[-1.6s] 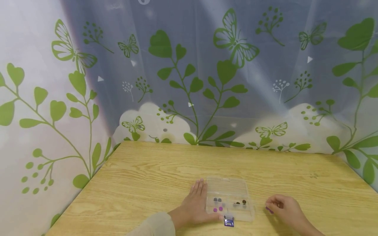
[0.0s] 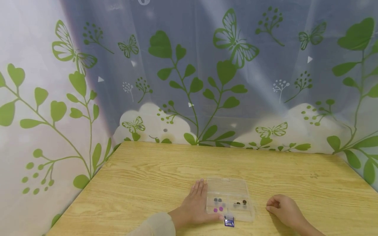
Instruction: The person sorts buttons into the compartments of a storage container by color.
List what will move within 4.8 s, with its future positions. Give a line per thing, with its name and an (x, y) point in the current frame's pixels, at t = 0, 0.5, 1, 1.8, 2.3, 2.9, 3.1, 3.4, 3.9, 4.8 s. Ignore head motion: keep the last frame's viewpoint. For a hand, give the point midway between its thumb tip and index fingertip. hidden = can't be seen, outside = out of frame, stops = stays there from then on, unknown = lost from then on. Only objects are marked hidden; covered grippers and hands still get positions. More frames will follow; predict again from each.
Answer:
purple button: hidden hidden hidden (265, 204) (262, 201) (254, 200) (250, 199) (245, 199) (235, 201) (222, 206)
right hand: (263, 203) (263, 203) (263, 203) (263, 200) (260, 198) (252, 196) (249, 196) (244, 195) (234, 197) (221, 201)

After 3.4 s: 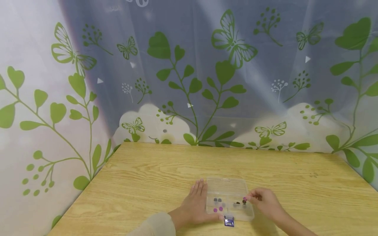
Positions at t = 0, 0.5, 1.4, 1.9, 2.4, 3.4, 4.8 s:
purple button: (245, 199) (235, 201) (222, 206) (222, 209) stops
right hand: (244, 195) (233, 197) (221, 201) (219, 203) (219, 203) (235, 197) (259, 198)

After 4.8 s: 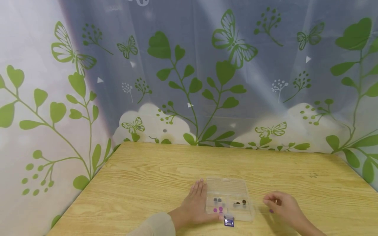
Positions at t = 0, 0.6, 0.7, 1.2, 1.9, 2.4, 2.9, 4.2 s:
purple button: (271, 210) (271, 210) (271, 210) hidden hidden hidden hidden (261, 202)
right hand: (259, 198) (265, 204) (266, 205) (267, 206) (268, 205) (267, 207) (267, 205) (259, 198)

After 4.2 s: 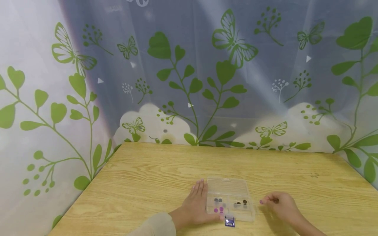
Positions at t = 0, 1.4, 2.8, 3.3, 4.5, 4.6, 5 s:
purple button: (262, 202) (242, 198) (221, 204) (218, 207) stops
right hand: (260, 198) (240, 194) (220, 200) (217, 202) (215, 203) (215, 203) (219, 202)

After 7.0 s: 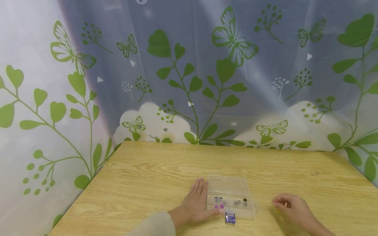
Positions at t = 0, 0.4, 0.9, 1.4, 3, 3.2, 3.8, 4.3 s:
right hand: (268, 199) (272, 205) (272, 206) (273, 206) stops

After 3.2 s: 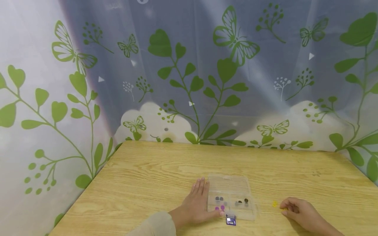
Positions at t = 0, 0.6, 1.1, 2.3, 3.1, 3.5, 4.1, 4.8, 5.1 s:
yellow button: hidden hidden (280, 211) (269, 204) (259, 203) (253, 204) (249, 208) (248, 210) (247, 210)
right hand: (276, 206) (276, 205) (276, 204) (265, 197) (256, 196) (251, 198) (247, 203) (246, 204) (249, 200)

